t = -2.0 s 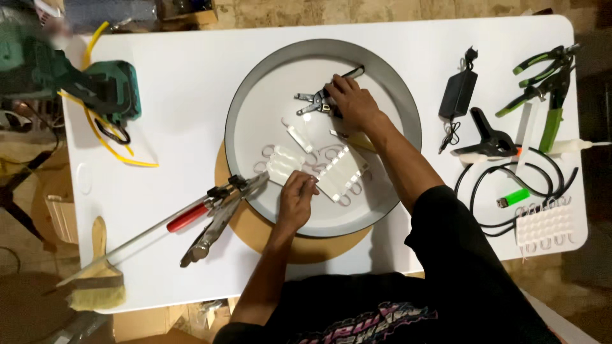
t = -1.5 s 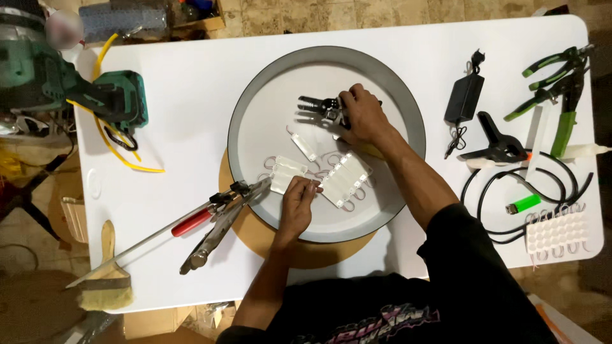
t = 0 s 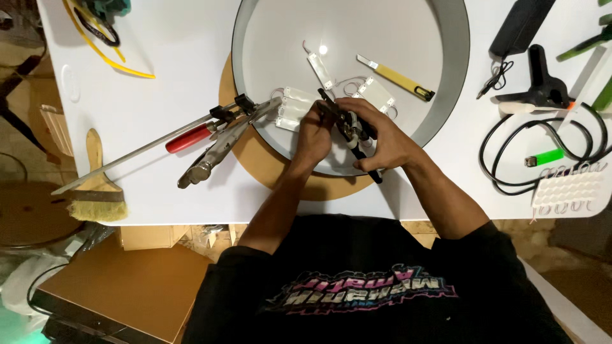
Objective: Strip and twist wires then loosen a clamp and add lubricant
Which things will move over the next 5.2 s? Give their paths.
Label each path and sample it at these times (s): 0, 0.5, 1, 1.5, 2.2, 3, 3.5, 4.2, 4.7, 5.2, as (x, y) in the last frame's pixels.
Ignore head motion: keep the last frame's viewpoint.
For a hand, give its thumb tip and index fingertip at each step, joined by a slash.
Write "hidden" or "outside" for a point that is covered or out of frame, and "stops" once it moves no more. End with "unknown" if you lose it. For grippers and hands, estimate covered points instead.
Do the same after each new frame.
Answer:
black and grey wire stripper: (350, 129) (345, 127) (356, 117) (364, 105) (356, 106) (357, 105) (356, 93) (357, 91) (357, 92) (360, 95)
string of white wired LED modules: (337, 107) (336, 107) (335, 110) (332, 113) (335, 116) (336, 121) (335, 123) (339, 124) stops
left hand: (335, 110)/(339, 115) (332, 114)/(338, 113) (328, 107)/(332, 108) (325, 98)/(328, 99) (334, 108)/(335, 108) (334, 108)/(337, 108) (331, 86)/(331, 91) (315, 83)/(323, 88) (321, 85)/(323, 91) (320, 88)/(320, 88)
right hand: (355, 165)/(337, 108) (352, 164)/(332, 109) (359, 158)/(341, 103) (380, 127)/(370, 93) (382, 123)/(366, 89) (384, 119)/(372, 91) (369, 114)/(369, 90) (375, 111)/(374, 84) stops

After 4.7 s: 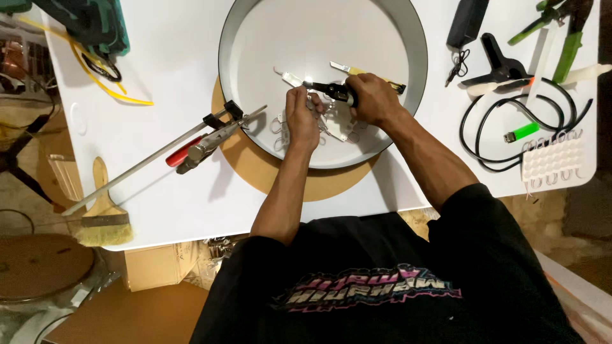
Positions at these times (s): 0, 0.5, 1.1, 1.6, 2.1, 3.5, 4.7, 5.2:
black and grey wire stripper: (336, 92) (339, 94) (338, 92) (340, 92) (335, 93) (369, 109) (378, 111) (387, 108)
string of white wired LED modules: (323, 120) (323, 122) (325, 122) (326, 120) (324, 121) (327, 116) (326, 121) (342, 120)
left hand: (301, 86)/(304, 91) (300, 88)/(300, 89) (312, 96)/(315, 97) (315, 96)/(316, 97) (312, 90)/(313, 95) (324, 89)/(322, 88) (342, 90)/(341, 95) (357, 101)/(347, 96)
right hand: (356, 111)/(349, 84) (357, 109)/(349, 84) (359, 108)/(350, 83) (363, 105)/(351, 80) (352, 112)/(350, 93) (361, 131)/(349, 88) (374, 132)/(353, 97) (384, 129)/(362, 93)

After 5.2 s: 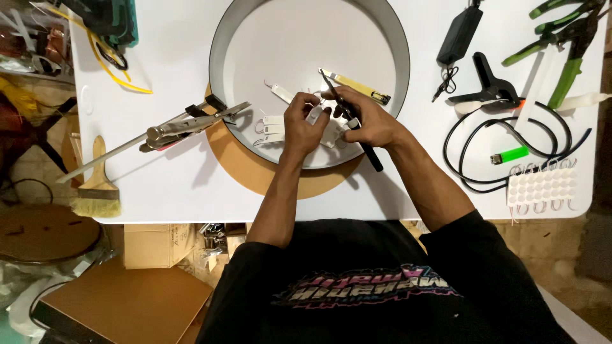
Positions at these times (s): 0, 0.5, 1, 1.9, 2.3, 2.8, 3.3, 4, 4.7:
black and grey wire stripper: (349, 116) (350, 113) (346, 109) (334, 107) (334, 106) (333, 106) (327, 98) (339, 78) (338, 91)
left hand: (327, 107)/(317, 102) (316, 100)/(319, 99) (306, 98)/(311, 100) (317, 105)/(318, 105) (316, 106)/(318, 106) (310, 104)/(313, 103) (310, 94)/(310, 99) (306, 97)/(304, 98) (292, 91)/(294, 89)
right hand: (345, 135)/(327, 99) (342, 134)/(325, 99) (359, 128)/(337, 93) (359, 116)/(333, 94) (358, 118)/(333, 94) (355, 117)/(332, 96) (346, 118)/(327, 92) (341, 96)/(335, 46) (334, 100)/(344, 68)

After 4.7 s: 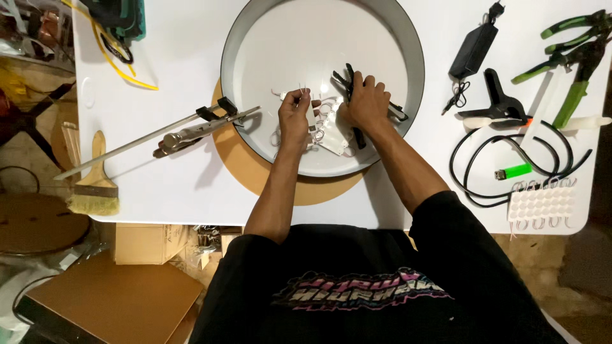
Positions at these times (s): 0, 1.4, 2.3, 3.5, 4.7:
left hand: (306, 94)/(308, 92) (312, 107)/(311, 107) (310, 105)/(314, 99) (311, 102)/(309, 101) (319, 107)/(317, 106)
right hand: (346, 105)/(358, 73) (350, 106)/(352, 71) (324, 119)/(324, 112) (332, 112)/(334, 113) (332, 112)/(337, 115)

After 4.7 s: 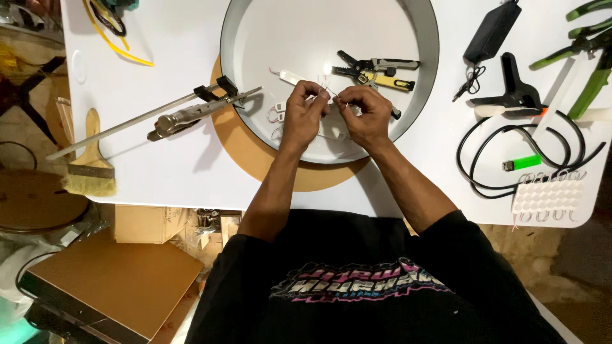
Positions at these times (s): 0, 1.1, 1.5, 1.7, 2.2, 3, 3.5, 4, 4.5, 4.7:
left hand: (323, 92)/(321, 90) (331, 93)/(331, 89) (328, 96)/(331, 97) (334, 102)/(337, 103) (331, 108)/(333, 107) (333, 107)/(335, 100) (329, 109)/(333, 103) (329, 112)/(331, 105) (329, 114)/(329, 111) (331, 116)/(331, 113)
right hand: (337, 97)/(342, 101) (333, 97)/(337, 104) (350, 106)/(339, 100) (343, 98)/(337, 100) (333, 105)/(332, 104) (339, 102)/(340, 108) (342, 102)/(332, 101) (334, 107)/(338, 107) stops

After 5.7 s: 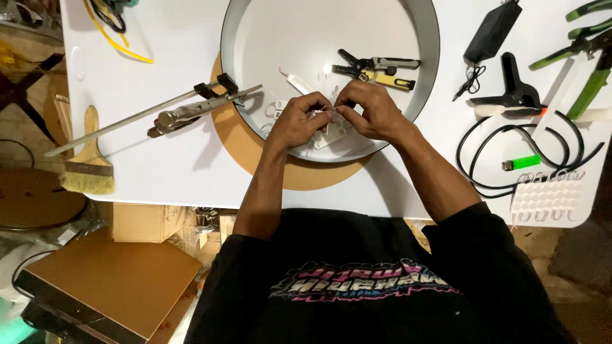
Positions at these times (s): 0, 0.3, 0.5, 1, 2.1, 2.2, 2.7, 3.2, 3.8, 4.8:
string of white wired LED modules: (322, 128) (323, 128) (322, 128) (323, 130) (323, 131) (323, 131) (325, 131) (318, 124) (313, 115) (313, 115)
right hand: (336, 105)/(338, 107) (337, 106)/(338, 107) (339, 104)/(336, 103) (336, 116)/(334, 116) (337, 115)/(341, 116) (340, 108)/(339, 119) (341, 110)/(337, 104) (330, 117)/(329, 105) (337, 114)/(338, 131) (330, 120)/(334, 124)

